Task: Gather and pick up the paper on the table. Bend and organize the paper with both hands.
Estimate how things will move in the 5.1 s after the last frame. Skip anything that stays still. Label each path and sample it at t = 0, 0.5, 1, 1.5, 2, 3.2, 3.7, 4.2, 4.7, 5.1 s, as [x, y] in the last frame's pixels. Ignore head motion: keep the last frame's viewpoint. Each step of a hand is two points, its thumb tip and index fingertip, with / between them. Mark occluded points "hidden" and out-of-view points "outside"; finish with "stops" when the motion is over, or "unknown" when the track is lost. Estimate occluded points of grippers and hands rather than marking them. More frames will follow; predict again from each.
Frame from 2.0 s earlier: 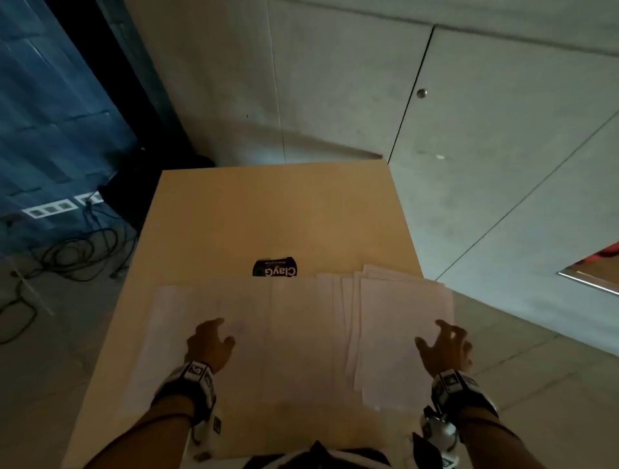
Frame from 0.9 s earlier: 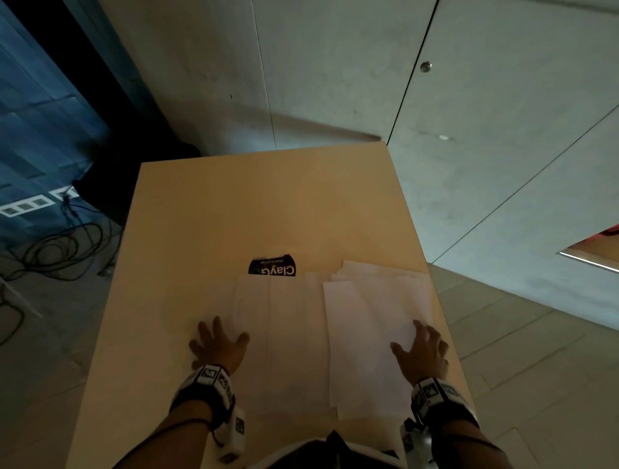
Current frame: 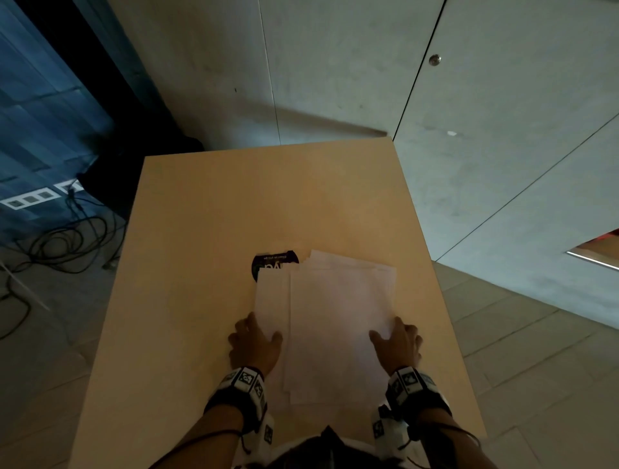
stack of white paper sheets: [328, 330] [328, 327] [328, 326] [329, 325] [331, 325] [322, 274] [320, 276] [320, 277] [319, 276] [318, 271]
left hand: [278, 331]/[250, 315] [294, 331]/[272, 318] [297, 334]/[275, 316] [301, 338]/[279, 317] [298, 336]/[279, 317] [275, 290]/[271, 272] [272, 281]/[258, 254] [268, 281]/[252, 254] [269, 284]/[259, 259] [273, 286]/[262, 260]
right hand: [370, 331]/[393, 321] [360, 326]/[377, 320] [353, 320]/[375, 320] [346, 315]/[363, 323] [354, 321]/[371, 320] [365, 288]/[359, 265] [361, 287]/[359, 260] [362, 283]/[359, 265] [361, 286]/[360, 267] [355, 290]/[361, 266]

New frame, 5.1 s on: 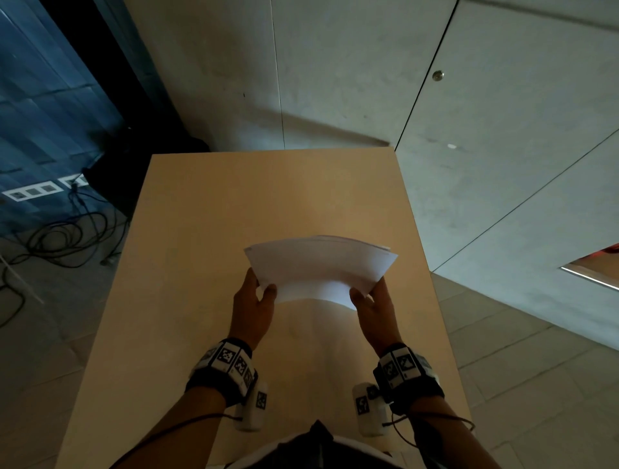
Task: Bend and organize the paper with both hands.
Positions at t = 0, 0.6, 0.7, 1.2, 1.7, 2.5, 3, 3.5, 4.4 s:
left hand: [274, 284]/[264, 259] [264, 250]/[271, 248] [260, 249]/[271, 249] [256, 248]/[270, 256] [274, 261]/[269, 249] [271, 271]/[263, 250] [273, 278]/[265, 258] [276, 255]/[278, 243] [257, 255]/[257, 247]
right hand: [353, 292]/[360, 268] [384, 243]/[372, 246] [384, 244]/[370, 248] [382, 243]/[369, 247] [370, 255]/[368, 250] [363, 272]/[359, 261] [360, 279]/[355, 269] [385, 247]/[399, 218] [373, 267]/[372, 257]

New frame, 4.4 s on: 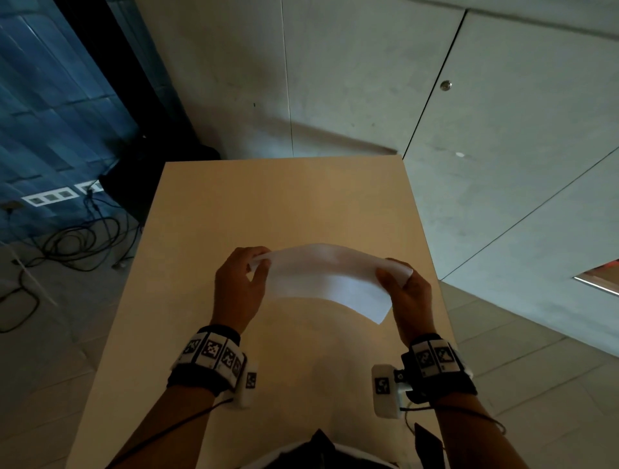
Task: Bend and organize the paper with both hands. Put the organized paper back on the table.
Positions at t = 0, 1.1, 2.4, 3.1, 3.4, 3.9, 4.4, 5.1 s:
stack of white paper sheets: [327, 275] [322, 279] [324, 274] [312, 283] [309, 293] [305, 294] [292, 299] [287, 297]
left hand: [266, 261]/[266, 252] [251, 265]/[263, 263] [270, 287]/[266, 276] [262, 248]/[262, 234] [291, 244]/[296, 230] [265, 276]/[244, 254] [252, 277]/[249, 276] [251, 271]/[248, 268]
right hand: [380, 274]/[380, 264] [388, 264]/[375, 266] [379, 287]/[372, 273] [367, 303]/[360, 292] [343, 288]/[333, 275] [347, 286]/[339, 278] [328, 290]/[328, 282] [319, 290]/[331, 282]

